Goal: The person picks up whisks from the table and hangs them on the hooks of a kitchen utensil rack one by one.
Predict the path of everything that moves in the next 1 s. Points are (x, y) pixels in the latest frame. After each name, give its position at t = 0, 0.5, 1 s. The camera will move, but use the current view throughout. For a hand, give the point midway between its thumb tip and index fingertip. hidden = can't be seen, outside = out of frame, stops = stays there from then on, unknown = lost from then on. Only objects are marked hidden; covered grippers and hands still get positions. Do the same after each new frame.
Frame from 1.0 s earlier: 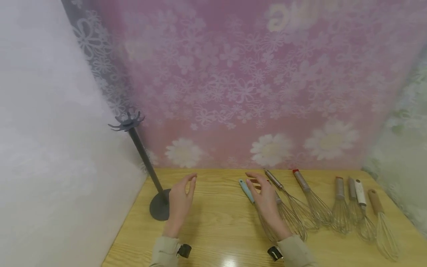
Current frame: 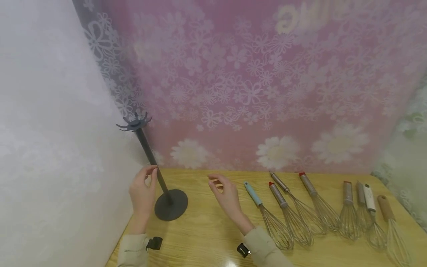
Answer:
left hand: (161, 167) (152, 156) (154, 152)
right hand: (213, 179) (200, 181) (194, 182)

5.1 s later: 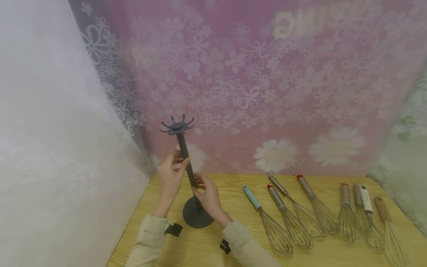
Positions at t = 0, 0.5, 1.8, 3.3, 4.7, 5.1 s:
black utensil rack with hooks: (189, 168) (194, 167) (207, 165) (222, 164) (236, 165) (238, 165)
left hand: (193, 155) (198, 155) (213, 153) (227, 152) (242, 152) (245, 152)
right hand: (197, 181) (201, 180) (213, 178) (227, 177) (239, 178) (242, 178)

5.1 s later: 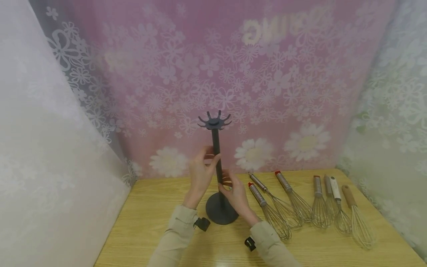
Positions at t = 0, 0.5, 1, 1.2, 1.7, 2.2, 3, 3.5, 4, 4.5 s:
black utensil rack with hooks: (218, 165) (222, 164) (227, 164) (228, 165) stops
left hand: (224, 152) (228, 151) (233, 152) (234, 152) (236, 153) (235, 153) (228, 127) (237, 127) stops
right hand: (223, 177) (227, 177) (231, 177) (232, 178) (234, 178) (234, 178) (234, 179) (234, 179) (234, 179) (239, 177)

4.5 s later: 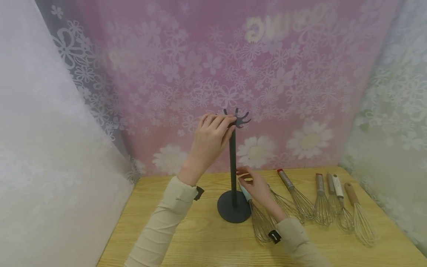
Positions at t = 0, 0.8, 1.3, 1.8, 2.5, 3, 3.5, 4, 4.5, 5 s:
whisk with light blue handle: (254, 208) (254, 208) (254, 208) (254, 208) (254, 208) (254, 208) (254, 208) (253, 196) (252, 192) (254, 188)
right hand: (241, 174) (248, 179) (248, 185) (248, 192) (248, 189) (250, 184) (251, 180) (252, 175) (252, 173) (256, 171)

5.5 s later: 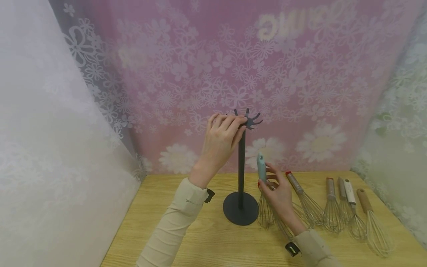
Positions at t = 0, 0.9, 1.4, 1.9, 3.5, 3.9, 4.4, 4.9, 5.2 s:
whisk with light blue handle: (264, 191) (264, 185) (266, 182) (268, 178) (271, 167) (270, 162) (269, 158) (267, 159) (265, 159)
right hand: (265, 172) (269, 167) (271, 164) (273, 161) (275, 148) (275, 144) (273, 141) (269, 141) (267, 141)

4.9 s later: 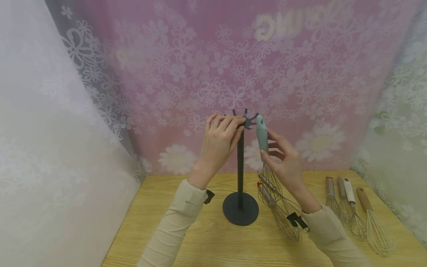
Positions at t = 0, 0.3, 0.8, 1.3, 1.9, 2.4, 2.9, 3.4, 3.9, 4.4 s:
whisk with light blue handle: (265, 159) (263, 159) (257, 158) (253, 156) stops
right hand: (267, 141) (266, 141) (260, 142) (258, 141) (258, 142) (258, 142) (261, 141) (267, 140) (272, 142) (272, 146)

